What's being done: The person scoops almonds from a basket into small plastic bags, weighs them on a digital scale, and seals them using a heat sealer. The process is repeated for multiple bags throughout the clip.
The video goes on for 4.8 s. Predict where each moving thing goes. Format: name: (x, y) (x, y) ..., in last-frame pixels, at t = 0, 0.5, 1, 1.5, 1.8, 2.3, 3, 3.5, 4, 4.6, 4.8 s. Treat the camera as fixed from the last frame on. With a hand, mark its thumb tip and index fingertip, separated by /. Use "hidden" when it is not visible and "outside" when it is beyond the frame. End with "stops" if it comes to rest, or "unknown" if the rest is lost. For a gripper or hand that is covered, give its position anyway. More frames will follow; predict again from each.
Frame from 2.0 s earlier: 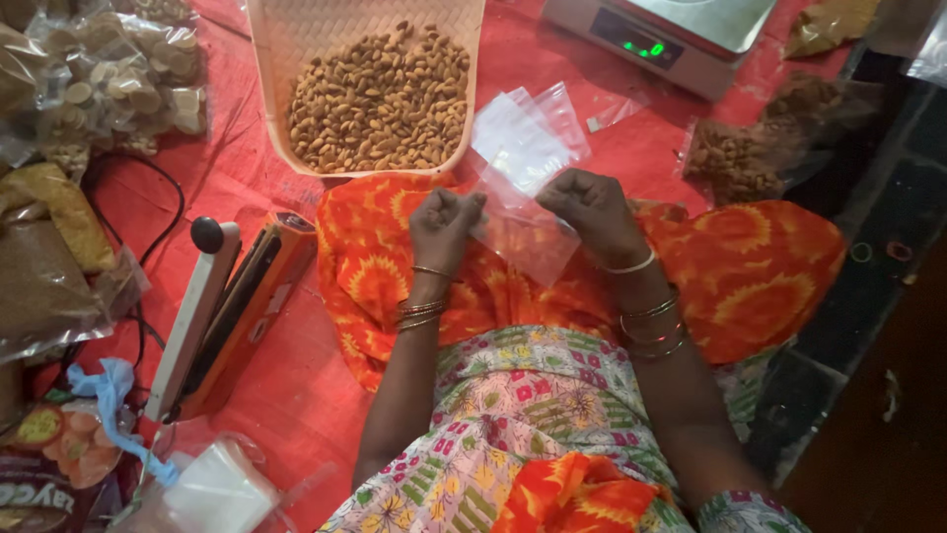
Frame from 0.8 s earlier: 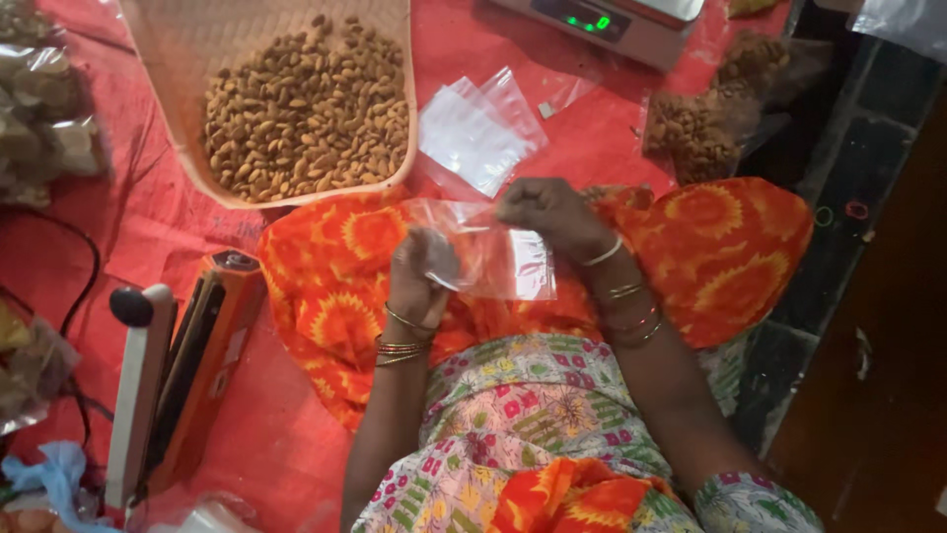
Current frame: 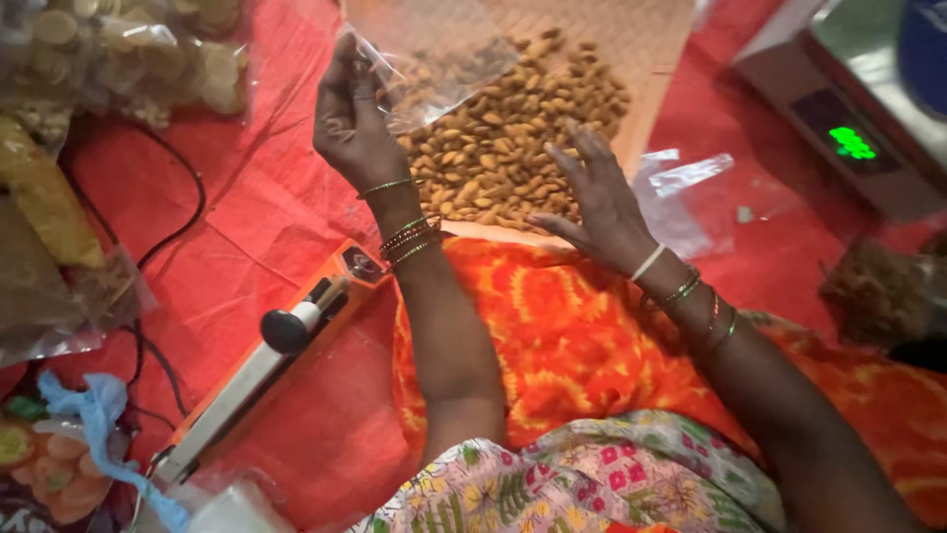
small clear plastic bag: (432, 67) (408, 72) (399, 49) (415, 42) (467, 24) (532, 90) (530, 94) (443, 79) (439, 88) (517, 79) (519, 81)
handful of almonds: hidden hidden (493, 156) (521, 142) (537, 154) (567, 73) (548, 63) hidden hidden hidden hidden
handful of almonds: hidden hidden hidden hidden hidden hidden hidden hidden hidden (594, 68) (568, 22)
left hand: (360, 58)/(335, 27) (364, 70)/(332, 47) (363, 61)/(336, 46) (398, 53)/(369, 28) (463, 77)/(422, 18) (524, 108)/(537, 64) (521, 102)/(531, 53) (436, 102)/(427, 37) (454, 110)/(415, 33) (528, 102)/(508, 33) (536, 99)/(517, 30)
right hand: (534, 220)/(552, 144) (438, 192)/(436, 102) (481, 185)/(476, 165) (500, 166)/(506, 152) (554, 95)/(530, 131) (605, 7)/(569, 28) (603, 5)/(562, 21) (522, 129)/(535, 97) (472, 201)/(458, 173) (563, 80)/(581, 65) (548, 9)/outside

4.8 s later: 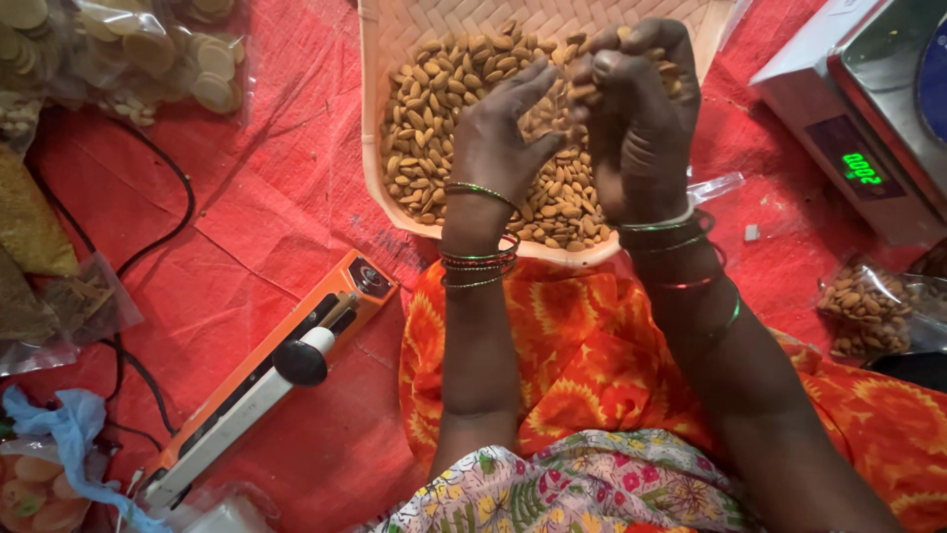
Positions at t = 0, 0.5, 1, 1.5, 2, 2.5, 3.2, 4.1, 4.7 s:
small clear plastic bag: (552, 116) (543, 114) (571, 139) (574, 95) (551, 101) (569, 127) (564, 153) (567, 166) (512, 124)
handful of almonds: (629, 74) (566, 110) hidden hidden hidden hidden hidden hidden hidden
left hand: (567, 135)/(555, 64) (558, 126)/(544, 74) (586, 119)/(591, 75) (518, 95)/(541, 87) (521, 136)/(503, 79) (534, 153)/(522, 103) (538, 150)/(543, 120) (550, 171)/(566, 139) (477, 143)/(488, 111)
right hand: (609, 58)/(636, 42) (607, 72)/(564, 103) (588, 95)/(558, 109) (756, 73)/(695, 62) (549, 226)/(548, 219) (753, 173)/(747, 130) (645, 207)/(653, 152) (598, 200)/(603, 151) (686, 162)/(708, 141)

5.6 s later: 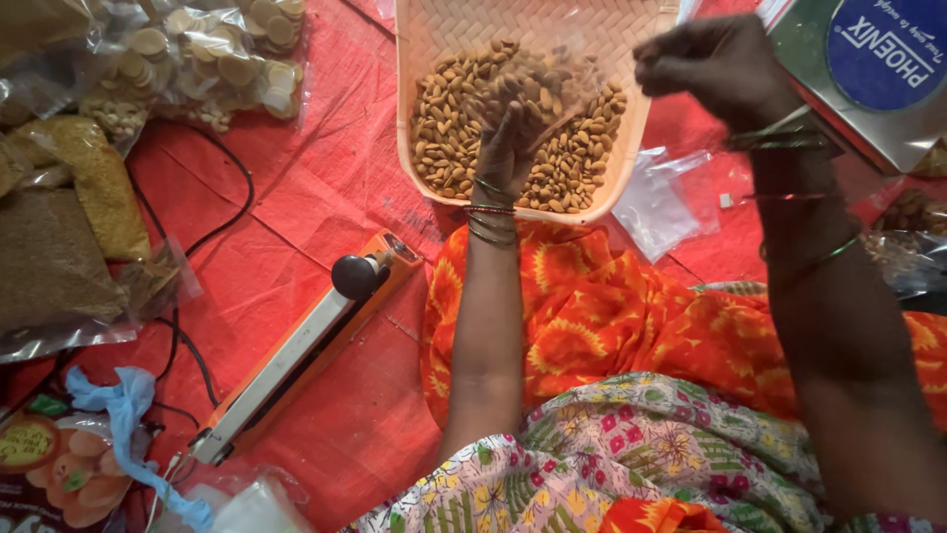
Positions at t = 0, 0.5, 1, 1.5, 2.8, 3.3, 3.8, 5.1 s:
small clear plastic bag: (539, 89) (544, 93) (567, 96) (901, 97) hidden hidden hidden hidden
left hand: (512, 113)/(503, 89) (516, 117)/(512, 98) (526, 110)/(550, 98) (491, 88)/(507, 81) (506, 110)/(499, 88) (503, 107)/(500, 82) (583, 158)/(593, 149) (623, 191)/(623, 223)
right hand: (650, 70)/(643, 56) (610, 60)/(588, 53) (628, 83)/(624, 73) (944, 65)/(930, 55) (846, 85)/(839, 68) unknown

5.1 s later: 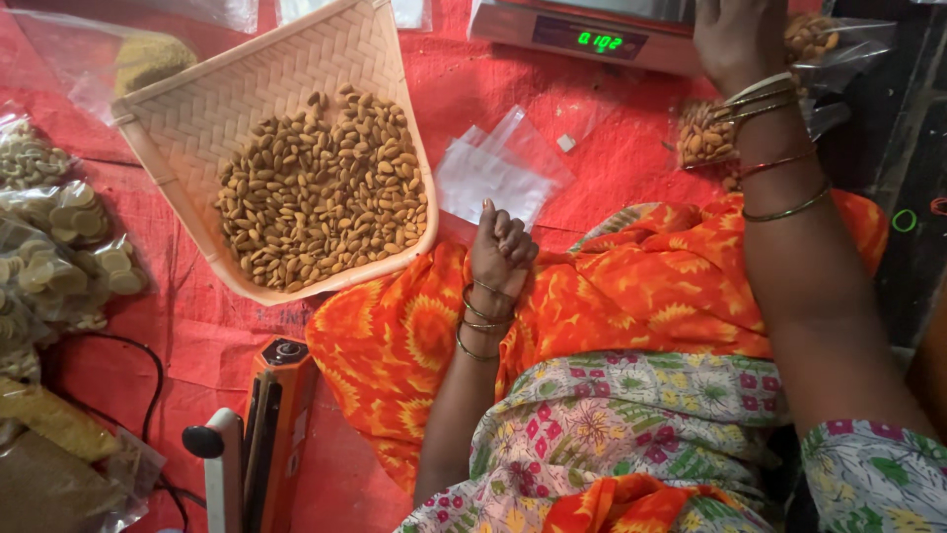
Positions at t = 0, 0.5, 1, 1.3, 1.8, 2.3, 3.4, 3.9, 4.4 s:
few loose almonds: hidden (519, 230) (523, 232) (524, 238) (524, 238) (508, 238) hidden (518, 213) (478, 217)
left hand: (485, 204)/(499, 236) (489, 204)/(530, 179) (501, 208)/(534, 179) (519, 220)/(537, 184) (526, 226)/(539, 188) (494, 208)/(530, 186) (480, 225)/(481, 201) (517, 223)/(510, 203) (479, 223)/(480, 214)

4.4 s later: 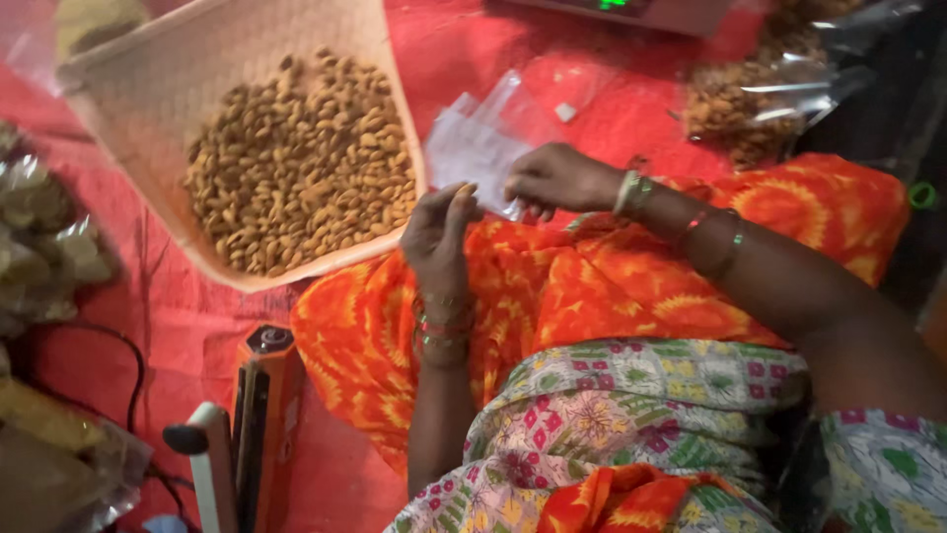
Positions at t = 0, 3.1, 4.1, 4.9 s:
left hand: (469, 197)/(470, 187) outside outside (600, 276)/(610, 278)

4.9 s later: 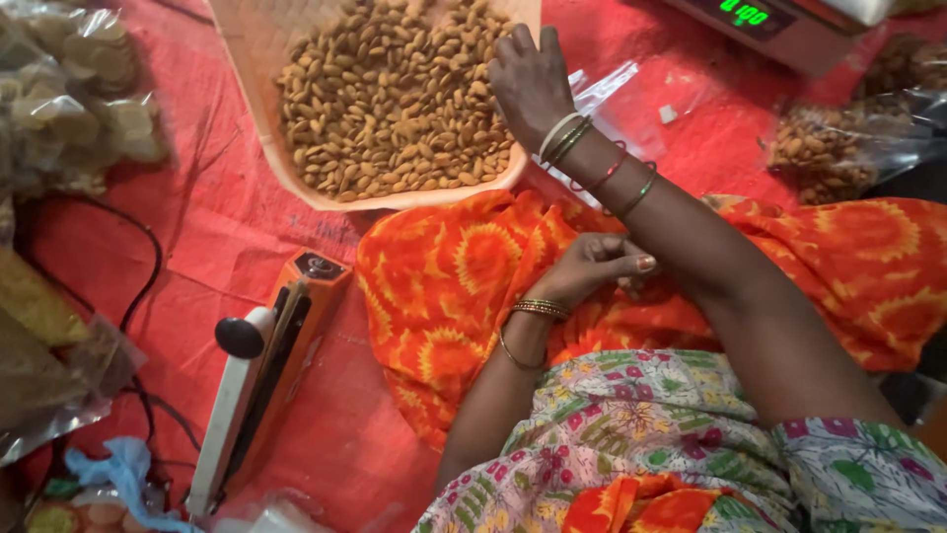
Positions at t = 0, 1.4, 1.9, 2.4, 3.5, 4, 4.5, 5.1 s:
small clear plastic bag: hidden hidden (867, 149) (882, 107) (889, 99) (875, 122) (830, 179) (830, 179)
small clear plastic bag: (610, 116) (610, 116) (610, 116) (610, 116) (610, 116) (610, 116) (610, 116) (641, 101)
left hand: (645, 263)/(651, 268) (629, 253)/(638, 257) (758, 223)/(756, 207) (725, 171)/(730, 166) (852, 156)/(879, 101) (818, 167)/(845, 111) (539, 173)/(533, 160) (554, 174)/(536, 157)

